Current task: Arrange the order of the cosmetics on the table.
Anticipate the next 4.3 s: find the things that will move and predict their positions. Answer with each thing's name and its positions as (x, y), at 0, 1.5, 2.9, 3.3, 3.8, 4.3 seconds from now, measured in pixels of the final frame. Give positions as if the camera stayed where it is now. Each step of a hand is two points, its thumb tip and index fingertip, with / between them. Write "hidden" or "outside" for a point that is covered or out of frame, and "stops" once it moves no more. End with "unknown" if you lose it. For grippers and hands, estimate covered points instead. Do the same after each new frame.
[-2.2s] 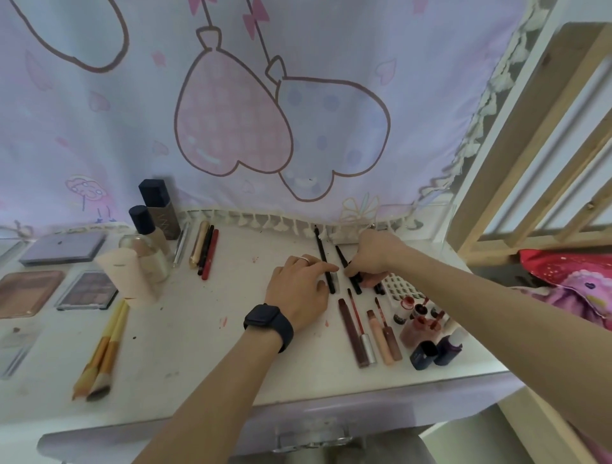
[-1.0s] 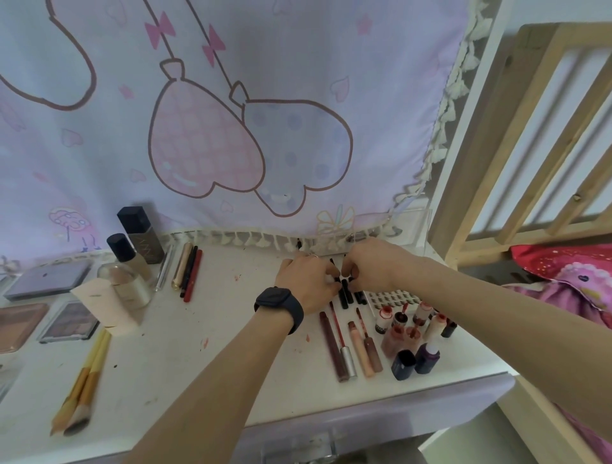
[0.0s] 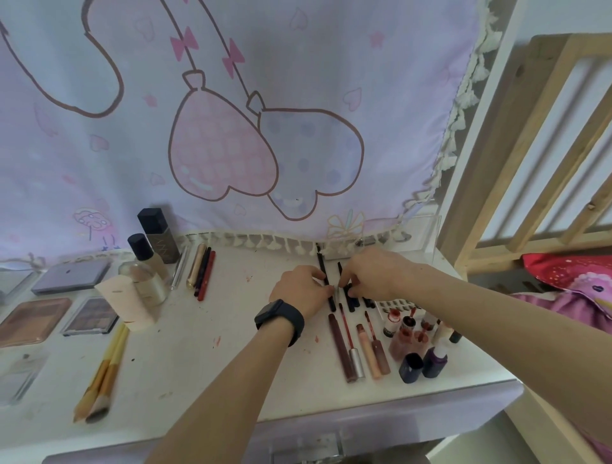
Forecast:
red eyeliner pen: (207, 275) (207, 266) (251, 345) (283, 374) (232, 407) (249, 361)
red eyeliner cap: (211, 257) (209, 257) (288, 326) (318, 363) (382, 399) (338, 380)
left hand: (333, 281)/(324, 273) (207, 283)/(196, 283) (238, 355)/(243, 342) (263, 379)/(264, 369) (219, 396)/(229, 427) (247, 359)/(265, 358)
right hand: (346, 288)/(337, 280) (247, 380)/(251, 356) (291, 322)/(280, 332) (307, 354)/(321, 395) (395, 399)/(403, 439) (345, 397)/(329, 394)

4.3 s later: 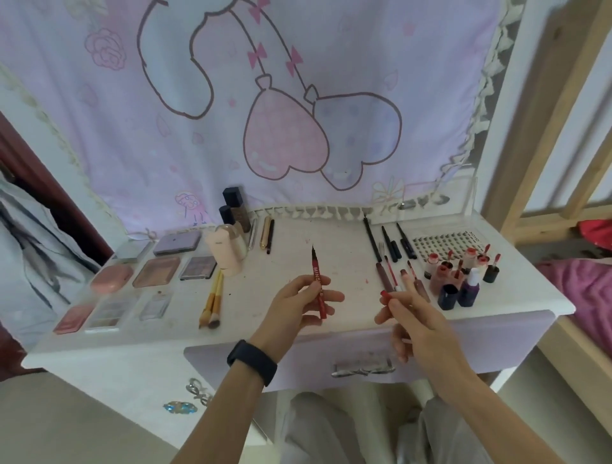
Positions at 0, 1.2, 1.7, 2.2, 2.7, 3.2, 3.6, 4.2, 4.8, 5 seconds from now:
red eyeliner pen: (318, 283) (366, 249) (366, 247) stops
red eyeliner cap: (385, 298) (386, 308) (385, 305) (367, 274) (355, 251) (361, 250) (362, 252) stops
slim black makeup pencil: (270, 236) (270, 236) (270, 236) (270, 236) (270, 236) (270, 236) (270, 236) (271, 229) (284, 250) (288, 254)
left hand: (316, 282)/(328, 283) (375, 240)/(363, 244) (366, 231)/(362, 245) (298, 264)/(297, 253) (293, 265)/(289, 253) (294, 265)/(289, 252) (294, 265)/(290, 253) (273, 244)/(269, 245) (275, 263)/(269, 257) (283, 259)/(272, 262)
right hand: (391, 304)/(379, 303) (385, 315)/(384, 310) (383, 310)/(384, 304) (360, 239)/(364, 241) (351, 249)/(361, 245) (359, 247)/(374, 238) (356, 243)/(371, 237) (310, 310)/(309, 298) stops

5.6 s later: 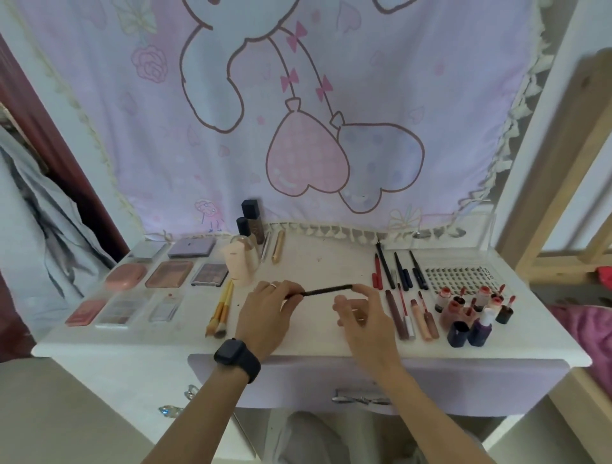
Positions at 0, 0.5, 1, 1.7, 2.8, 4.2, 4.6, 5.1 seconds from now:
slim black makeup pencil: (322, 291) (343, 309) (350, 324) (315, 269) (368, 273) (366, 266) stops
black pencil cap: (346, 287) (373, 314) (402, 339) (379, 338) (364, 319) (358, 280) (363, 282) hidden
left hand: (298, 293)/(302, 291) (315, 306)/(323, 300) (314, 310)/(316, 308) (310, 292)/(315, 291) (374, 272)/(364, 277) (308, 290)/(302, 272) stops
right hand: (338, 295)/(345, 288) (375, 306)/(366, 310) (376, 322)/(369, 344) (377, 320)/(371, 318) (360, 327)/(360, 321) (359, 267)/(365, 266) (368, 274)/(371, 267) (336, 260)/(340, 258)

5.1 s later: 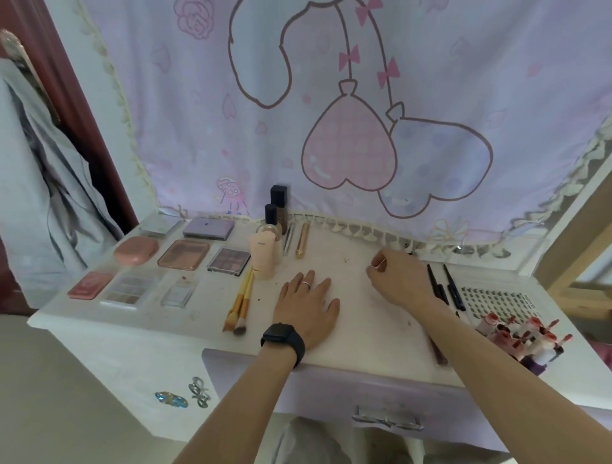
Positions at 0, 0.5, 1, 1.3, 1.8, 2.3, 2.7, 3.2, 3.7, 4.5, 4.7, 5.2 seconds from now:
gold mascara tube: (302, 240) (303, 240) (331, 239) (342, 247) (384, 325) (369, 311) (357, 318) (347, 308) (332, 298) stops
gold-handled mascara wand: hidden hidden hidden hidden (410, 351) (393, 304) (381, 323) (374, 305) (365, 306) stops
left hand: (335, 297)/(328, 274) (334, 298)/(326, 272) (334, 298)/(327, 274) (334, 299)/(326, 275) (370, 331)/(364, 292) (382, 317)/(386, 301) (364, 302)/(352, 315) (348, 290)/(345, 310) (342, 282)/(341, 295) (335, 279)/(331, 307) stops
right hand: (371, 266)/(374, 264) (308, 245)/(298, 236) (325, 250)/(339, 231) (352, 255)/(349, 264) (414, 342)/(394, 346) (401, 334)/(390, 356) (381, 304)/(387, 336) (368, 299)/(366, 315) (366, 298)/(361, 305) (368, 308)/(367, 295) (374, 292)/(364, 304) (372, 307)/(370, 298)

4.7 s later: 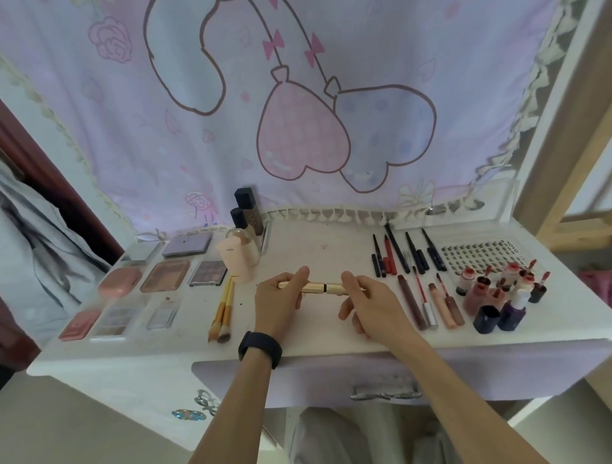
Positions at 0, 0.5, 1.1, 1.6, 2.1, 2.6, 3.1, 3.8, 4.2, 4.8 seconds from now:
gold mascara tube: (306, 287) (305, 287) (303, 288) (300, 286) (298, 286) (300, 288) (299, 286) (299, 254) (333, 256) (339, 257)
gold-handled mascara wand: (339, 289) (343, 288) (353, 292) (353, 293) (356, 291) (358, 291) (359, 292) (361, 264) (368, 246) (357, 255)
left hand: (305, 268)/(307, 295) (304, 268)/(306, 293) (299, 269)/(302, 295) (294, 268)/(299, 289) (293, 267)/(300, 286) (294, 268)/(302, 285) (292, 268)/(298, 285) (288, 254)/(304, 268) (333, 254)/(331, 254) (349, 255)/(342, 264)
right hand: (343, 273)/(338, 286) (345, 287)/(342, 279) (342, 280)/(338, 280) (347, 282)/(348, 291) (350, 283)/(351, 292) (355, 282)/(355, 291) (360, 283)/(359, 293) (365, 273)/(354, 267) (366, 245)/(371, 249) (359, 257)/(369, 259)

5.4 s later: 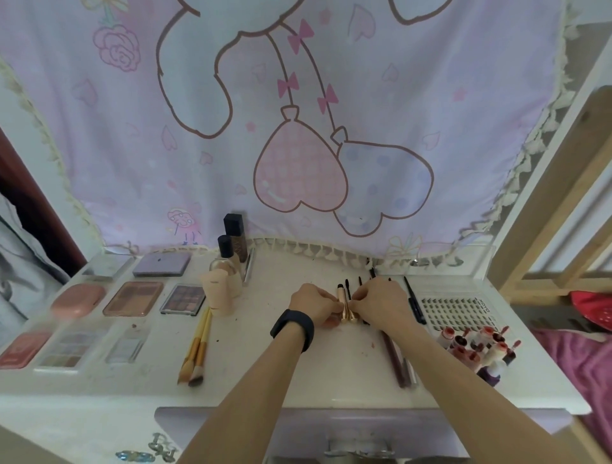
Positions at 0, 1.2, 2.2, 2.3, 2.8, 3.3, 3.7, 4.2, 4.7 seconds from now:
slim silver cosmetic tube: (250, 266) (250, 263) (276, 277) (284, 276) (311, 338) (315, 343) (318, 342) (313, 336) (312, 339)
left hand: (342, 308)/(340, 306) (273, 282)/(269, 270) (273, 286)/(266, 293) (277, 288)/(275, 285) (299, 343)/(309, 332) (298, 317)/(307, 346) (304, 321)/(311, 341) (303, 329)/(305, 333) (300, 328)/(303, 335)
right hand: (354, 303)/(352, 307) (310, 369)/(308, 357) (307, 372)/(307, 355) (308, 370)/(308, 352) (334, 330)/(337, 355) (334, 328)/(344, 366) (338, 333)/(340, 361) (342, 328)/(335, 334) (344, 335)/(337, 341)

